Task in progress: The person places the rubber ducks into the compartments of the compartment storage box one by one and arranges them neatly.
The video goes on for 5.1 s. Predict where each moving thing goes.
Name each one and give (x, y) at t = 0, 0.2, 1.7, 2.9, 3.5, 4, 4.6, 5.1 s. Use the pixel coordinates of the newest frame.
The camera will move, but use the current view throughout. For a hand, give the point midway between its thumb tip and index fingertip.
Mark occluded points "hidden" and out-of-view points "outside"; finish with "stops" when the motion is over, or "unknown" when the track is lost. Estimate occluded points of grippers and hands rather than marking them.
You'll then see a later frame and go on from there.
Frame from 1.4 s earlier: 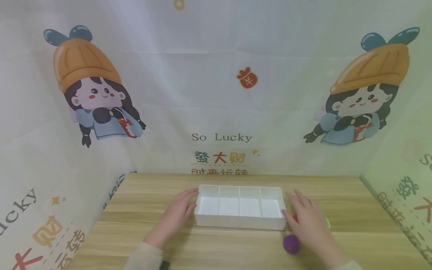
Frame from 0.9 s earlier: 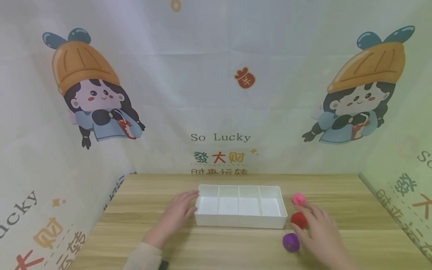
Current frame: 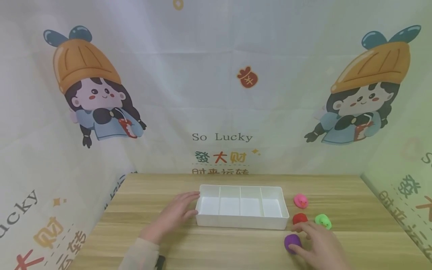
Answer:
purple rubber duck: (292, 243) (292, 243) (290, 240) (280, 232) (271, 224) (262, 218) (248, 211) (241, 208)
right hand: (279, 230) (279, 233) (278, 233) (268, 226) (261, 219) (252, 213) (241, 205) (234, 203)

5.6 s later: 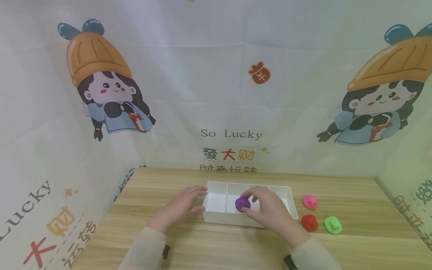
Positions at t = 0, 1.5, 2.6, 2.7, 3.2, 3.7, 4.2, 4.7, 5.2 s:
purple rubber duck: (243, 204) (221, 198) (216, 198) (216, 199) (217, 201) stops
right hand: (235, 199) (214, 193) (209, 194) (209, 194) (209, 195) (210, 196) (211, 198) (208, 195) (212, 193)

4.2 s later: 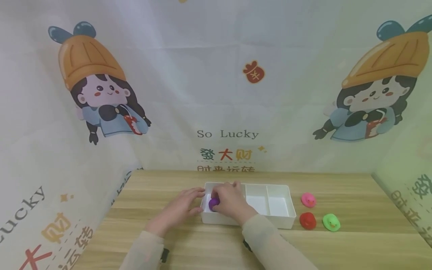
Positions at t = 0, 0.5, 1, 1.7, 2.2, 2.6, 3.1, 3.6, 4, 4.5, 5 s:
right hand: (209, 198) (206, 195) (209, 193) (218, 194) (228, 196) (236, 198) (244, 199) (254, 200) (262, 201) (271, 204) (277, 205)

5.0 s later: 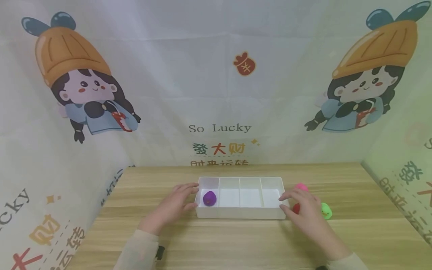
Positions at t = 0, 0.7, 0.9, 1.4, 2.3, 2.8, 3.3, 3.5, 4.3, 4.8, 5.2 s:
red rubber duck: (297, 209) (297, 209) (297, 209) (297, 209) (301, 211) (300, 212) (300, 211) (300, 212) (300, 208) (298, 202) (294, 197)
right hand: (271, 198) (281, 197) (284, 197) (287, 200) (290, 204) (289, 205) (287, 206) (288, 206) (287, 200) (285, 195) (282, 191)

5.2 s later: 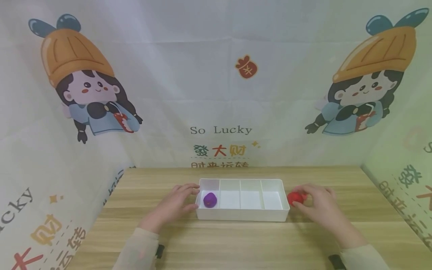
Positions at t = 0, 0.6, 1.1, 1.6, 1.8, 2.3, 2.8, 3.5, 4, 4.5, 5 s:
red rubber duck: (295, 199) (292, 196) (283, 195) (271, 195) (267, 195) (260, 195) (253, 196) (244, 193) (237, 192) (234, 192) (233, 194)
right hand: (282, 193) (279, 191) (271, 190) (260, 190) (257, 190) (250, 191) (244, 190) (235, 188) (228, 187) (225, 187) (224, 189)

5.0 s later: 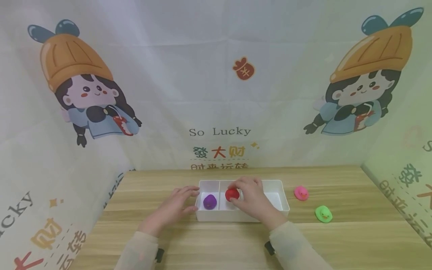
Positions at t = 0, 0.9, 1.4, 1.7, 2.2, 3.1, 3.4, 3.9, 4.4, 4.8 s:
right hand: (223, 190) (222, 193) (222, 194) (222, 195) (223, 197) (225, 189) (230, 189) (240, 188) (251, 188) (257, 188)

